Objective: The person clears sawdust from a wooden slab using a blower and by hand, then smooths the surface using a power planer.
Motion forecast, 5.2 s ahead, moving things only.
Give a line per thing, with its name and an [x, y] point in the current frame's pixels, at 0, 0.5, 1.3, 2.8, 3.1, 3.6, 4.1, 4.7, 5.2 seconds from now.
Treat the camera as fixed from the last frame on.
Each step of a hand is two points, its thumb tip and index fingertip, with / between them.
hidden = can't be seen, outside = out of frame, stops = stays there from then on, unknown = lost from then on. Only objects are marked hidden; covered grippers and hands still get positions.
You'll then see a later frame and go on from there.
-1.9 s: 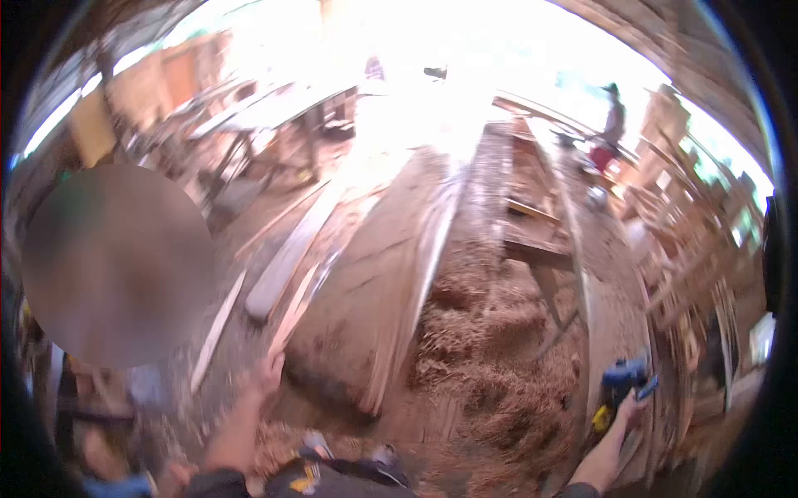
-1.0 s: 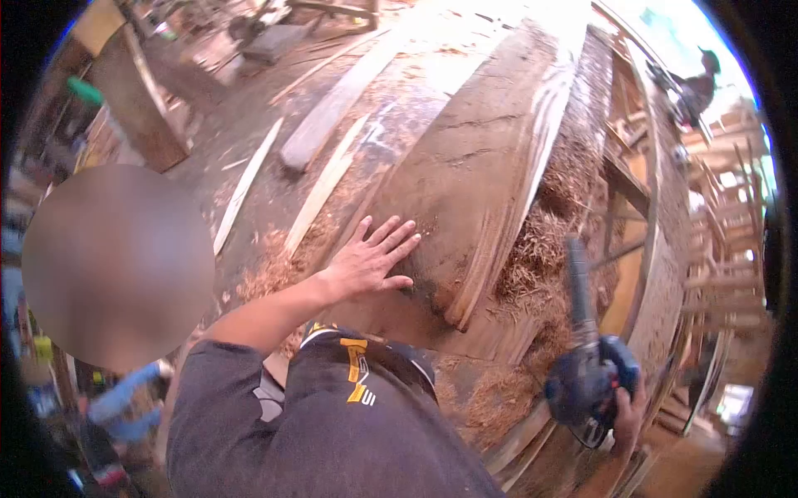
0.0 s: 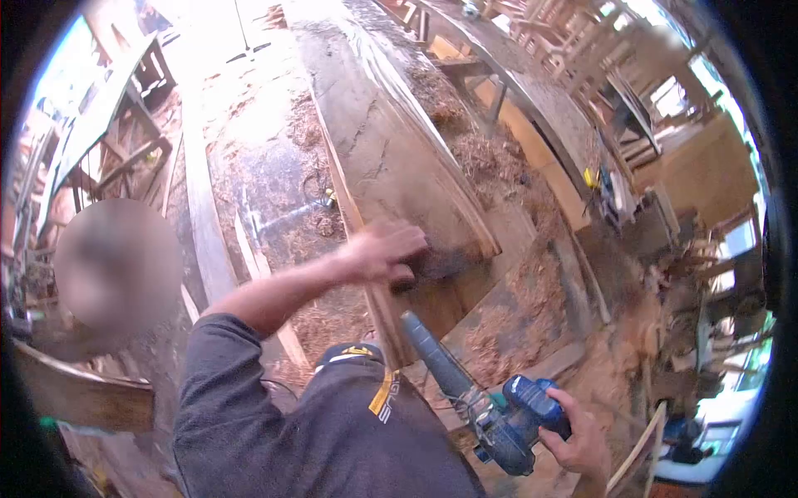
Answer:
blue electric blower: [509, 426] [428, 459] [279, 248] [277, 5] outside outside outside outside [216, 4]
left hand: [410, 272]/[422, 236] [389, 219]/[395, 183] [371, 127]/[387, 108] [300, 7]/[306, 3] outside outside outside outside [246, 35]/[248, 37]
right hand: [542, 431]/[552, 388] [470, 465]/[498, 423] [318, 235]/[373, 224] outside outside outside outside outside [204, 0]/outside

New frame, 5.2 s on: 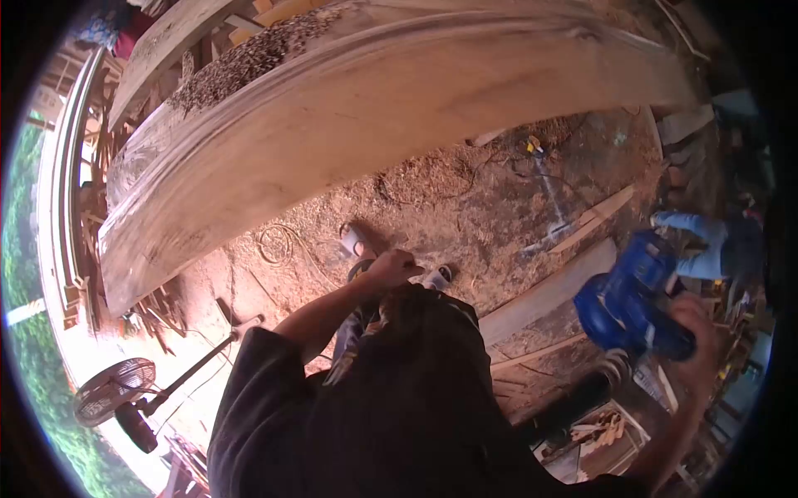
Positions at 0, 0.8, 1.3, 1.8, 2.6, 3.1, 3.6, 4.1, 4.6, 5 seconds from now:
blue electric blower: [627, 305] [595, 297] [548, 314] [592, 316] [566, 250] [597, 227] [634, 294] [637, 273] [636, 253] [664, 237]
left hand: [419, 274]/[414, 269] [470, 280]/[463, 278] [568, 337]/[574, 328] [550, 320]/[564, 292] [652, 222]/[644, 213] [648, 249]/[639, 238] [691, 346]/[677, 344] [693, 328]/[686, 330] [727, 318]/[726, 319] [717, 271]/[715, 271]
right hand: [662, 333]/[670, 311] [608, 316]/[614, 299] [552, 341]/[551, 328] [570, 326]/[567, 315] [570, 262]/[566, 266] [603, 241]/[598, 249] [622, 295]/[620, 294] [627, 281]/[626, 280] [628, 266]/[626, 258] [657, 251]/[653, 244]

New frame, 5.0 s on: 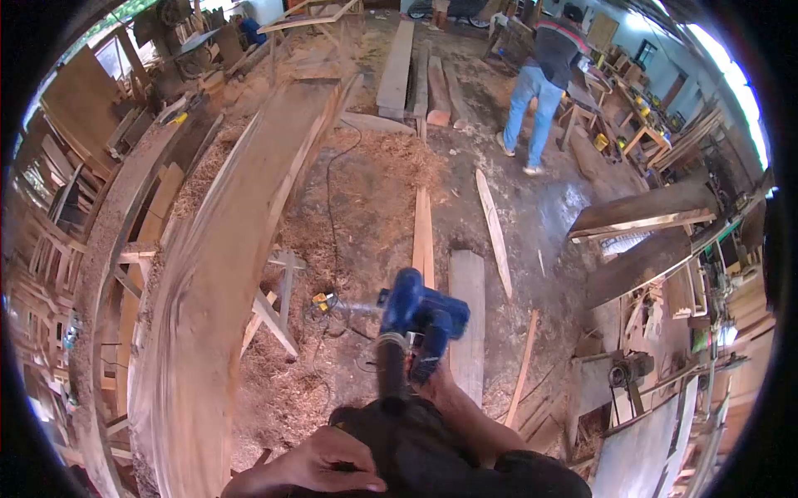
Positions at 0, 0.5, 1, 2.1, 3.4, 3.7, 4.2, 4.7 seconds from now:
blue electric blower: [418, 317] [391, 326] [347, 361] [406, 261] [378, 113] [367, 95] [370, 84] [351, 71]
left hand: [372, 489]/[379, 480] [319, 441]/[322, 434] [276, 398]/[281, 396] [375, 348]/[366, 344] [384, 121]/[379, 119] [381, 100]/[374, 101] [388, 80]/[380, 84] [363, 53]/[355, 63]
right hand: [425, 343]/[411, 350] [414, 341]/[403, 343] [372, 371]/[370, 373] [428, 282]/[416, 286] [385, 126]/[381, 136] [435, 118]/[435, 123] [410, 74]/[408, 78] [366, 66]/[364, 68]

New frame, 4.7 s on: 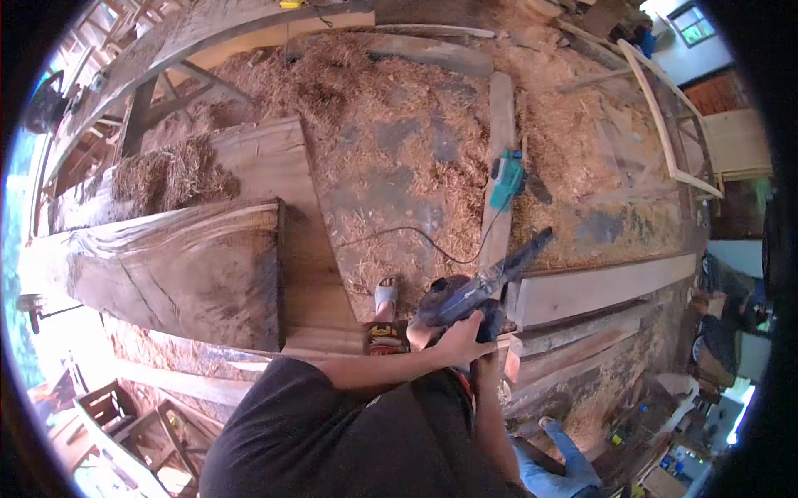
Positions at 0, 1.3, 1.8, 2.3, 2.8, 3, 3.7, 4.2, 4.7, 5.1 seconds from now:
blue electric blower: [458, 309] [588, 109] outside outside outside outside hidden hidden outside outside
left hand: [494, 346]/[480, 318] [398, 90]/[394, 91] [358, 120]/[342, 123] [439, 175]/[449, 173] [473, 132]/[468, 131] [481, 86]/[472, 89] [509, 84]/[501, 89] [541, 119]/[534, 118] [509, 193]/[515, 193] [508, 184]/[510, 193]
right hand: [472, 344]/[480, 329] [608, 110]/[611, 106] outside outside outside [233, 13]/[228, 14] [365, 82]/[368, 86] [414, 99]/[403, 107] [353, 194]/[329, 223] [347, 186]/[314, 214]

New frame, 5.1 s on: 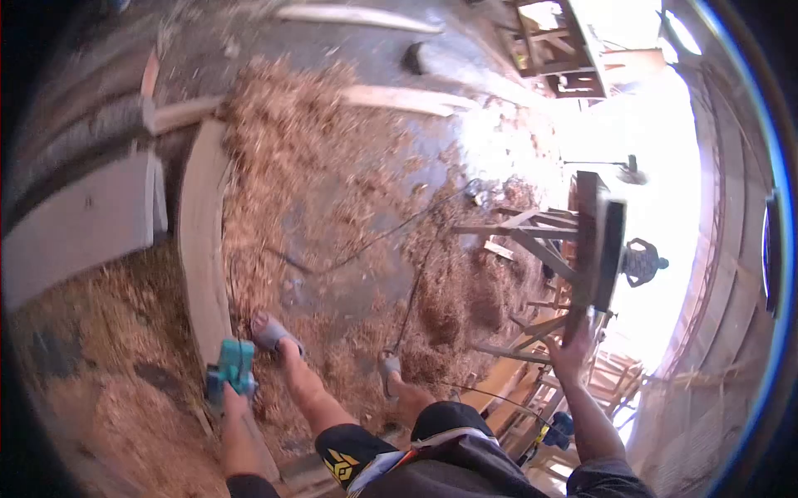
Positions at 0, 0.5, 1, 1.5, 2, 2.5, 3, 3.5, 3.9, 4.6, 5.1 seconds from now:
teal power planer: [233, 373] [395, 377] [672, 289] [641, 276] [631, 270] [636, 267] [620, 294] [621, 296] [629, 292] [626, 291] [639, 263]
left hand: [242, 391]/[226, 378] [418, 432]/[410, 413] [698, 326]/[692, 316] [660, 300]/[656, 303] [647, 250]/[658, 243] [422, 175]/[413, 169] [315, 267]/[309, 266] [309, 275]/[305, 270] [349, 273]/[343, 272] [470, 106]/[450, 104] [540, 245]/[527, 250]
right hand: [553, 339]/[587, 314] [532, 442]/[555, 387] [702, 352]/[706, 292] [666, 300]/[665, 316] [657, 285]/[652, 288] [664, 271]/[662, 279] [654, 291]/[650, 287] [635, 294]/[629, 293] [635, 296]/[628, 298] [664, 284]/[656, 286] [680, 259]/[676, 261]

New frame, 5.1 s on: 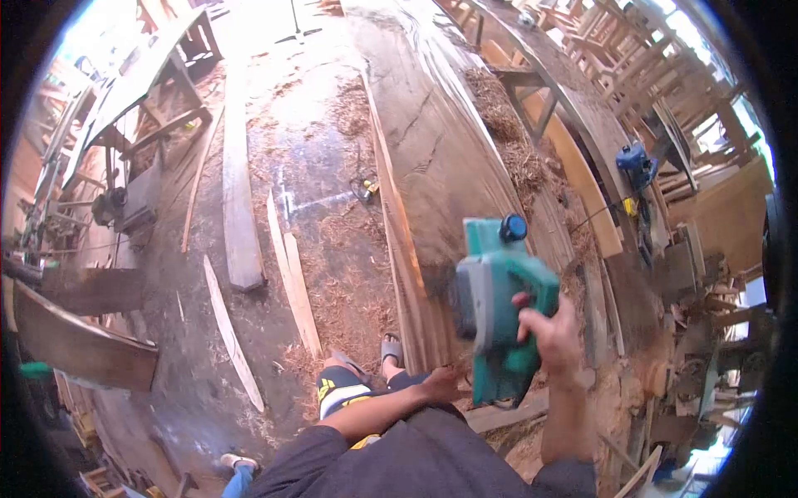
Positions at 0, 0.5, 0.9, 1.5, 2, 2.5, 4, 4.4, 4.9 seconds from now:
teal power planer: [501, 305] [436, 262] [423, 164] [419, 196] [389, 104] [395, 122] [358, 35] [360, 28] [402, 161]
left hand: [462, 393]/[462, 375] [344, 354]/[345, 350] [289, 206]/[306, 213] [341, 210]/[345, 226] [373, 75]/[367, 71] [381, 105]/[387, 89] [307, 110]/[312, 122] [310, 144]/[313, 159] [345, 228]/[346, 226]
right hand: [524, 310]/[524, 298] [449, 290]/[456, 282] [423, 161]/[435, 151] [433, 236]/[450, 217] [401, 116]/[415, 107] [405, 145]/[423, 141] [368, 31]/[377, 29] [364, 20]/[373, 20] [413, 193]/[433, 179]

